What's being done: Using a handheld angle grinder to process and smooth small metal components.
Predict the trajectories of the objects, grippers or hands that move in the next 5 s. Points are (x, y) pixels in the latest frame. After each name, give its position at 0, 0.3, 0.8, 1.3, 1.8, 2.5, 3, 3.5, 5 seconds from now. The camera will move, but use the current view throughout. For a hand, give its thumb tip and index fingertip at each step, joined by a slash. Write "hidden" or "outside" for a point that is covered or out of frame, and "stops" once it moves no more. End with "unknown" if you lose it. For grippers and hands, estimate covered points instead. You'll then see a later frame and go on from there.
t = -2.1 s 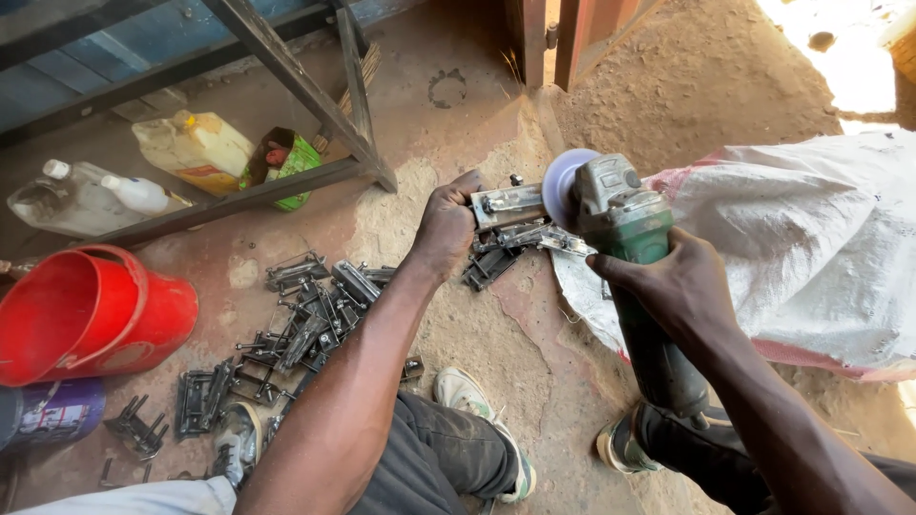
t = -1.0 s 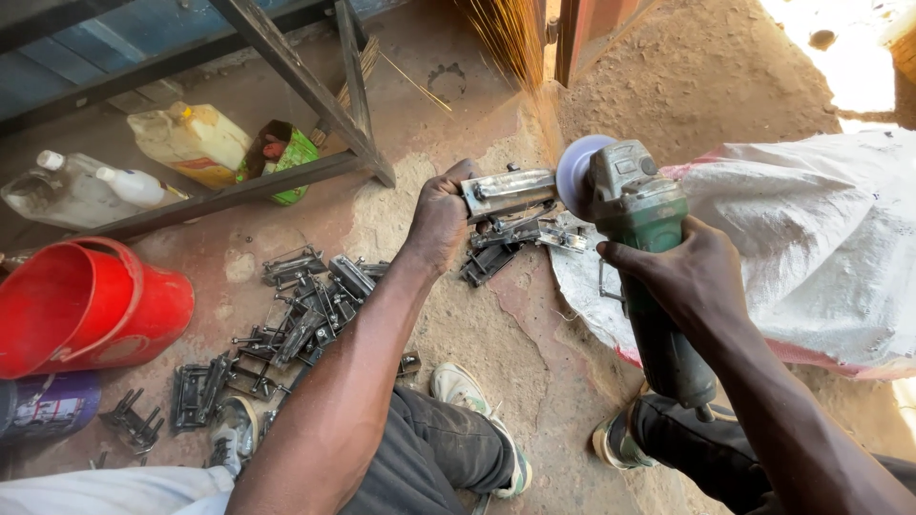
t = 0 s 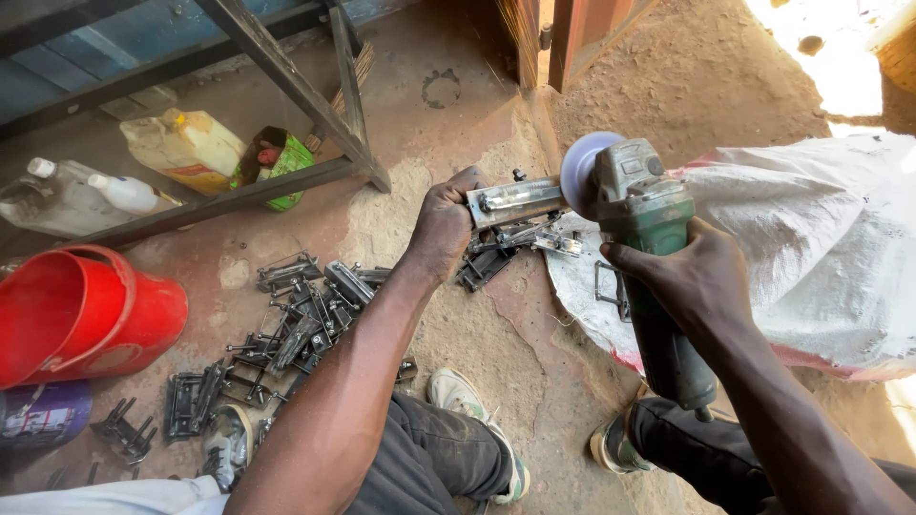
green angle grinder: (647, 255) (662, 252) (662, 250) (664, 248) (648, 256) (658, 248) (666, 246) (630, 261) hidden
metal bracket with bolts: (517, 200) (510, 192) (517, 194) (518, 195) (514, 195) (516, 190) (514, 190) (503, 188) (402, 273)
left hand: (485, 214)/(494, 212) (473, 208)/(482, 206) (479, 214)/(488, 210) (484, 209)/(497, 205) (481, 214)/(492, 207) (473, 208)/(486, 209) (468, 211)/(471, 211) (456, 206)/(474, 199) (400, 277)/(401, 271)
right hand: (609, 251)/(645, 253) (619, 245)/(653, 246) (617, 243)/(653, 243) (617, 240)/(651, 243) (604, 247)/(633, 245) (610, 234)/(644, 243) (618, 239)/(651, 243) (584, 254)/(622, 261) unknown

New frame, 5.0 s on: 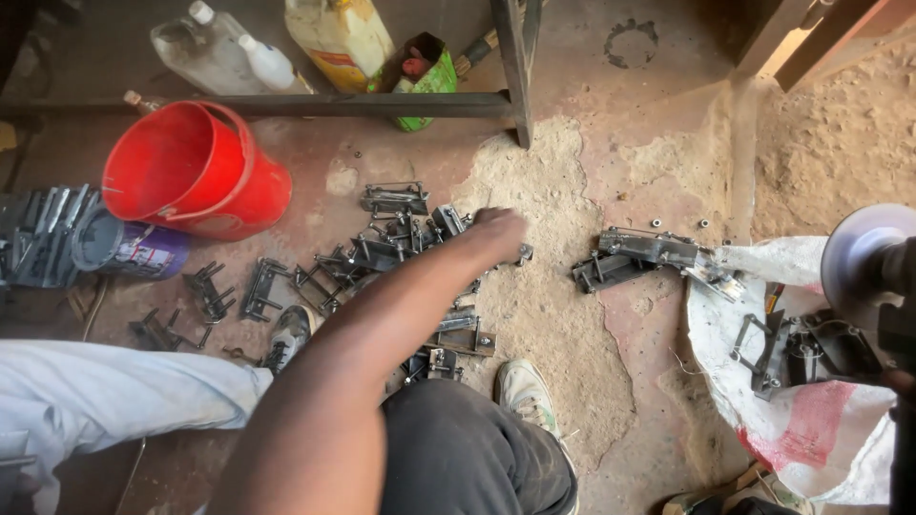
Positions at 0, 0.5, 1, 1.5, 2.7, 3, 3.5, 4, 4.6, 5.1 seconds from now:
metal bracket with long bolts: (648, 249) (673, 253) (721, 262) (800, 345) (806, 322) (822, 326) (789, 303) (787, 307) (790, 314) (806, 323)
left hand: (509, 258)/(511, 251) (638, 272)/(648, 242) (758, 301)/(676, 221) (773, 295)/(758, 270) (751, 251)/(716, 220) (745, 243)/(723, 216) (721, 244)/(704, 229) (719, 248)/(701, 233) (718, 253)/(687, 237) (735, 247)/(707, 249)

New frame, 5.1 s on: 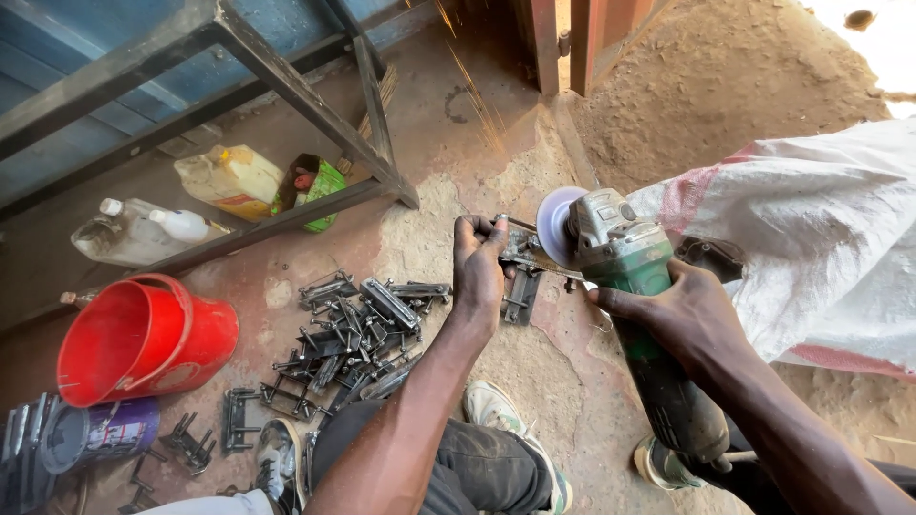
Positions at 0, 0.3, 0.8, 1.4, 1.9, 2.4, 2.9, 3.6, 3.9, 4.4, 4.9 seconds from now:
green angle grinder: (638, 303) (639, 302) (640, 305) (643, 303) (649, 296) (653, 292) (662, 292) (657, 293) (660, 287) (668, 286) (673, 284)
metal bracket with long bolts: (527, 249) (527, 249) (528, 249) (528, 239) (527, 233) (525, 223) (531, 222) (527, 225) (528, 220) (535, 221) (537, 221)
left hand: (501, 220)/(489, 228) (503, 220)/(492, 228) (502, 220)/(488, 228) (496, 218)/(482, 226) (490, 212)/(477, 223) (482, 206)/(469, 218) stops
right hand: (576, 292)/(625, 269) (579, 291)/(621, 269) (581, 291)/(626, 272) (590, 276)/(627, 272) (597, 279)/(633, 277) (601, 279)/(637, 272) (608, 279)/(651, 265) (605, 278)/(640, 272) (615, 277)/(652, 277) (622, 274)/(660, 276) (624, 269)/(661, 273)

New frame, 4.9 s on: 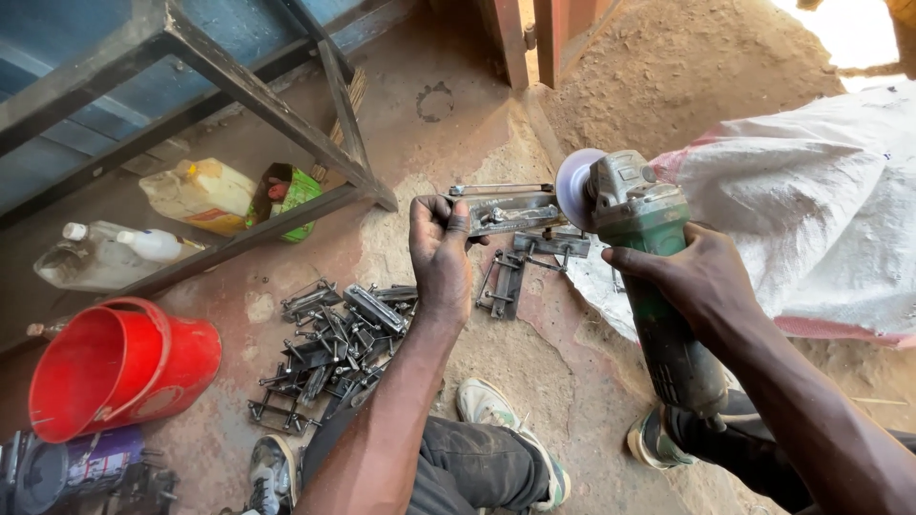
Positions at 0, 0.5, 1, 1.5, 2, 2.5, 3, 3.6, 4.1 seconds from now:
green angle grinder: (650, 266) (641, 271) (638, 273) (622, 282) (623, 278) (622, 277) (628, 278) stops
metal bracket with long bolts: (512, 213) (507, 214) (508, 219) (502, 229) (503, 230) (503, 231) (506, 228) (507, 225) (500, 218)
left hand: (460, 202)/(446, 215) (459, 203)/(447, 216) (462, 204)/(450, 218) (473, 206)/(463, 220) (484, 211)/(474, 222) (481, 212)/(471, 224) (478, 210)/(469, 222) (480, 206)/(469, 214) (459, 199)/(450, 210)
right hand: (602, 255)/(638, 256) (597, 262)/(633, 259) (590, 264)/(628, 260) (562, 277)/(600, 265) (558, 274)/(597, 252) (567, 276)/(605, 257) (567, 272)/(606, 261) (573, 273)/(613, 263) (579, 271)/(618, 264)

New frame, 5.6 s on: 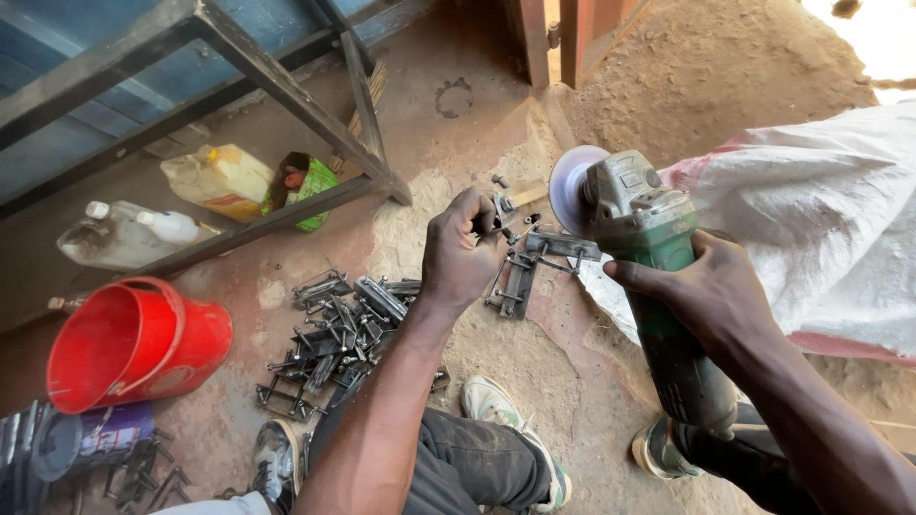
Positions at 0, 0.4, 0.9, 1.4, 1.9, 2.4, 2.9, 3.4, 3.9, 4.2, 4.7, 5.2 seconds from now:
green angle grinder: (655, 272) (640, 280) (638, 279) (643, 281) (638, 284) (646, 285) (653, 286) (647, 286) (643, 289) (641, 288) (651, 284) (656, 284)
metal bracket with long bolts: (520, 205) (517, 214) (518, 222) (527, 222) (519, 221) (515, 216) (525, 222) (521, 223) (516, 222) (515, 218) (520, 220) (524, 222)
left hand: (494, 237)/(489, 233) (504, 238)/(497, 237) (499, 246)/(499, 239) (500, 250)/(500, 238) (499, 246)/(500, 235) (486, 243)/(475, 232) (485, 245)/(476, 233) (479, 245)/(468, 232) stops
right hand: (609, 268)/(634, 264) (597, 282)/(619, 272) (596, 283)/(616, 271) (598, 279)/(618, 267) (593, 283)/(611, 268) (587, 276)/(625, 264) (602, 275)/(637, 271) (599, 276)/(635, 271) (591, 281)/(628, 274) (588, 281)/(625, 274) (603, 274)/(638, 272) (610, 272)/(646, 269)

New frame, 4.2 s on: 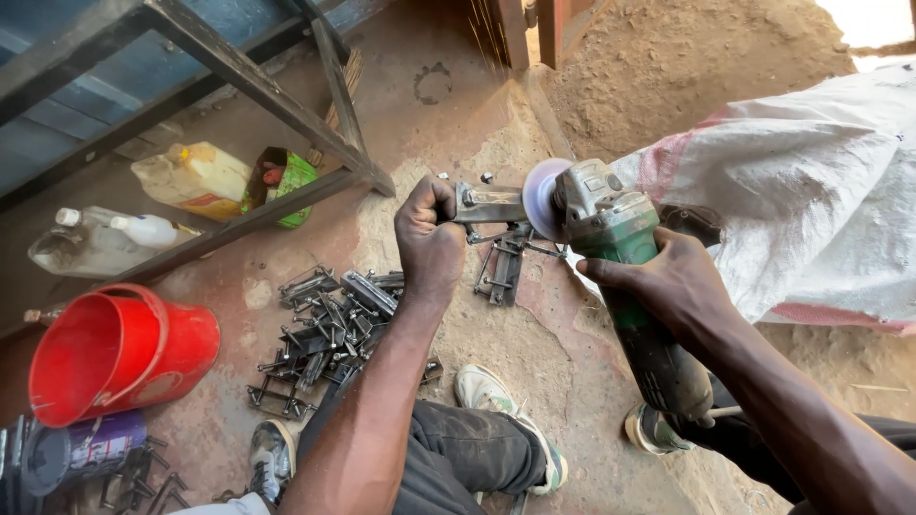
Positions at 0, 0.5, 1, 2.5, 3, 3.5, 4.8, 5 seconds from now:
green angle grinder: (624, 270) (634, 265) (639, 265) (642, 263) (643, 259) (641, 261) (627, 258) (626, 257)
metal bracket with long bolts: (494, 205) (500, 207) (503, 209) (499, 203) (499, 201) (495, 200) (503, 211) (510, 216)
left hand: (454, 233)/(444, 220) (455, 235)/(441, 223) (460, 235)/(444, 223) (450, 236)/(432, 221) (450, 232)/(433, 222) (451, 232)/(431, 221) (473, 240)/(470, 225) (480, 244)/(483, 228)
right hand: (571, 266)/(608, 256) (585, 258)/(621, 254) (593, 255)/(629, 251) (594, 253)/(630, 251) (595, 250)/(633, 251) (594, 250)/(629, 244) (581, 259)/(604, 252) (581, 260)/(601, 251)

